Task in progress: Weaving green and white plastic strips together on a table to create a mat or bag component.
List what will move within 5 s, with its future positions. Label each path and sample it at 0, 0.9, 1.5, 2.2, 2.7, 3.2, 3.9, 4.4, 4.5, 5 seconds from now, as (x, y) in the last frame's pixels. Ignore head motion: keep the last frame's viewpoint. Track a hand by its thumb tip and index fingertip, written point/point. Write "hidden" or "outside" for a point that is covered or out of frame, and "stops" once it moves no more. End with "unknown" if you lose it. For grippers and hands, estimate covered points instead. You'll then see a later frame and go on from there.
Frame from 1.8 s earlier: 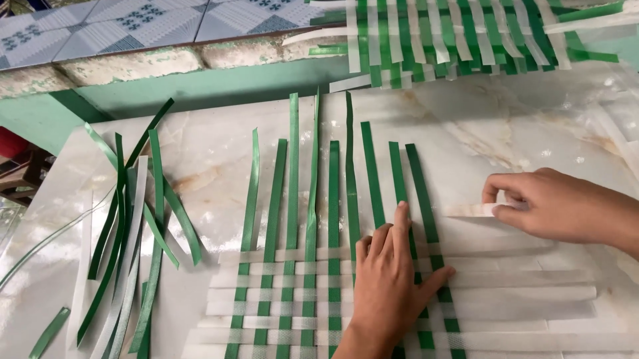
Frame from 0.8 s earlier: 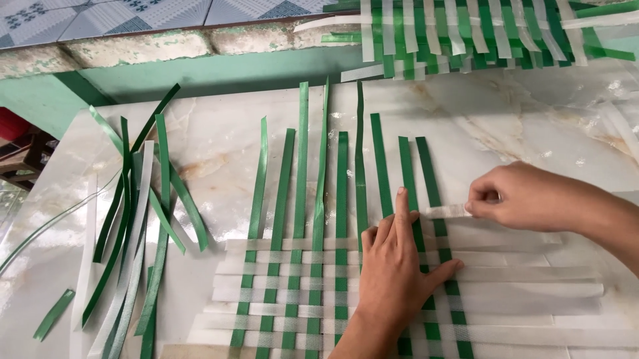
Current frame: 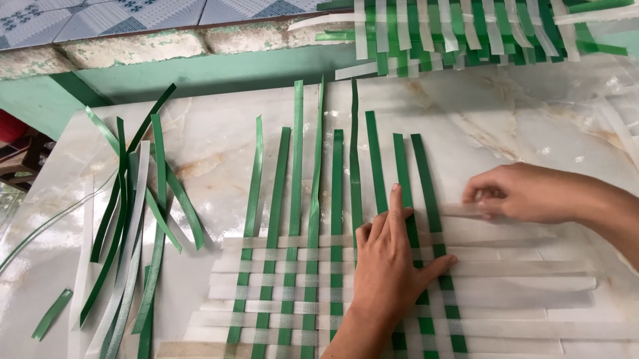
translucent white plastic strip: (469, 209) (583, 199) (575, 195) (560, 203) (529, 209) (519, 218) (505, 221) (503, 225) (503, 225) (493, 225)
left hand: (454, 258)/(395, 187) (454, 259)/(406, 192) (399, 233)/(368, 181) (374, 209)/(351, 185) (353, 224)/(358, 186) (356, 231)/(359, 182) (349, 212)/(309, 175) (347, 221)/(322, 202) (345, 221)/(321, 202) (304, 219)/(313, 198)
right hand: (483, 201)/(468, 218) (437, 214)/(448, 212) (410, 229)/(399, 213) (404, 237)/(400, 210) (402, 240)/(405, 216) (402, 241)/(400, 219) (402, 244)/(395, 224) (406, 243)/(398, 226) (402, 245)/(406, 221) (405, 246)/(397, 226)

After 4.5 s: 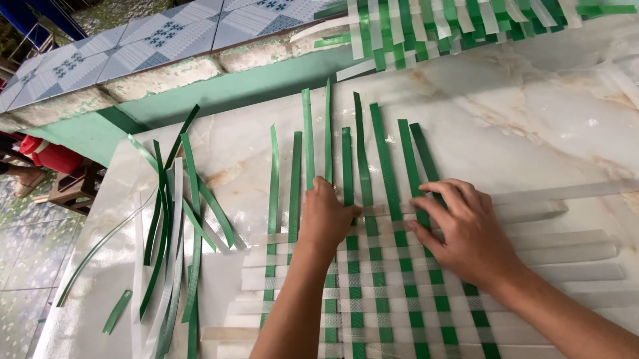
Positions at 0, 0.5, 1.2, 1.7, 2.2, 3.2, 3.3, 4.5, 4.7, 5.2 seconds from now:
translucent white plastic strip: (509, 199) (497, 200) (490, 197) (489, 197) (491, 198) (497, 199) (495, 199) (454, 200) (455, 200) (449, 200)
left hand: (358, 211)/(334, 195) (317, 212)/(324, 192) (310, 207)/(322, 188) (312, 212)/(322, 192) (316, 221)/(328, 194) (329, 230)/(326, 194) (332, 230)/(326, 196) (278, 215)/(283, 195) (289, 212)/(291, 194) (329, 214)/(301, 213)

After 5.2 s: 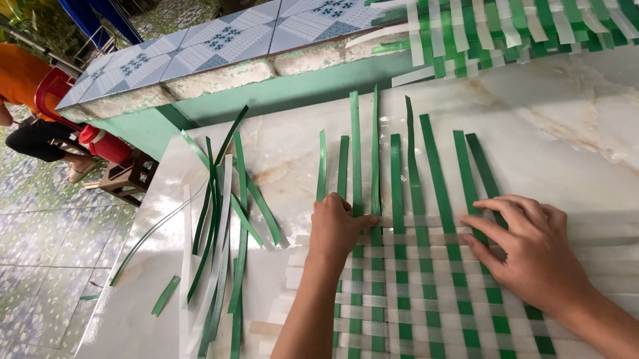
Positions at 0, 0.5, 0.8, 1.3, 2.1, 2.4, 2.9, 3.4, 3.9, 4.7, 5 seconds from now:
translucent white plastic strip: (511, 215) (512, 218) (511, 218) (510, 219) (485, 217) (484, 217) (489, 219) (489, 221) (490, 222) (482, 222) (478, 221)
left hand: (377, 221)/(347, 217) (371, 222)/(341, 224) (368, 221)/(345, 223) (340, 209)/(335, 220) (325, 211)/(347, 212) (323, 210)/(346, 210) (332, 219)/(350, 203) (341, 219)/(350, 194) (340, 220)/(350, 196) (342, 224)/(347, 197) (341, 216)/(349, 198)

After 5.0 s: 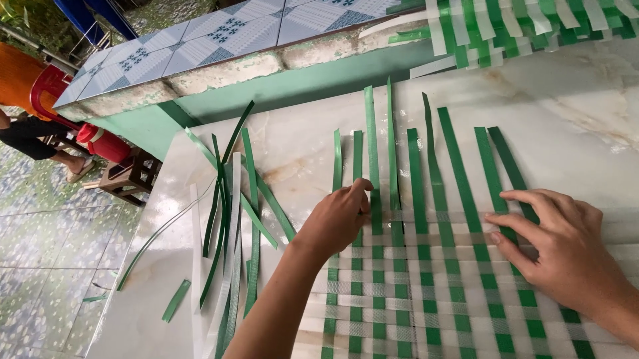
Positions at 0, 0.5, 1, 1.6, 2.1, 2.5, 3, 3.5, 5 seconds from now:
left hand: (363, 214)/(370, 195) (365, 217)/(374, 192) (368, 204)/(376, 200) (364, 209)/(375, 204) (354, 210)/(362, 200) (354, 211)/(359, 200) (359, 206)/(356, 196) (350, 208)/(352, 198) (352, 215)/(327, 214)

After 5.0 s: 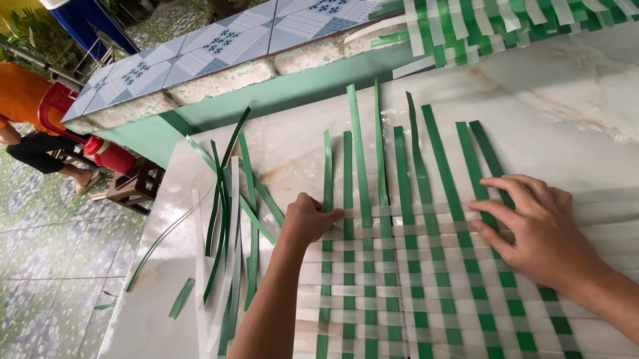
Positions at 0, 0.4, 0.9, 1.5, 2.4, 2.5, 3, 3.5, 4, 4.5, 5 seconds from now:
translucent white plastic strip: (479, 206) (476, 206) (473, 206) (474, 208) (460, 210) (459, 210) (460, 210) (467, 213) stops
left hand: (342, 211)/(319, 212) (346, 209)/(319, 212) (338, 208)/(320, 213) (323, 199)/(314, 201) (322, 271)/(329, 207) (322, 271)/(328, 203) (328, 271)/(325, 196) (371, 253)/(360, 212) (374, 252)/(364, 216) stops

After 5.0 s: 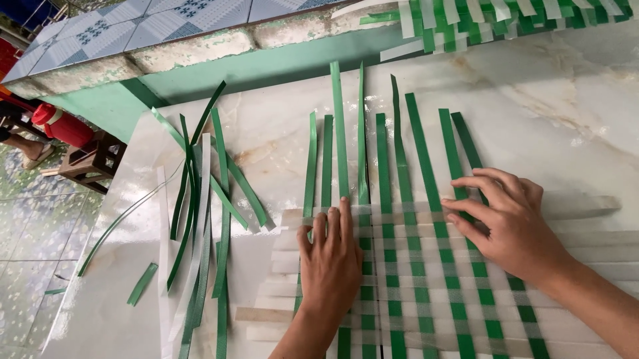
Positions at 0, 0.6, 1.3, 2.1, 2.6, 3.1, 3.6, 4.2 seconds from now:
translucent white plastic strip: (441, 206) (441, 208) (464, 213) (446, 207) (445, 210) (445, 210) (435, 209) (426, 209)
left hand: (351, 240)/(343, 201) (349, 242)/(344, 205) (442, 270)/(420, 217) (468, 256)/(430, 202) (450, 266)/(410, 200) (332, 358)/(343, 228) (337, 354)/(357, 228) (338, 352)/(353, 225)
right hand: (454, 221)/(447, 210) (453, 222)/(447, 213) (517, 240)/(526, 178) (486, 269)/(509, 198) (501, 264)/(511, 202) (483, 351)/(451, 206) outside/(428, 222) outside/(424, 214)

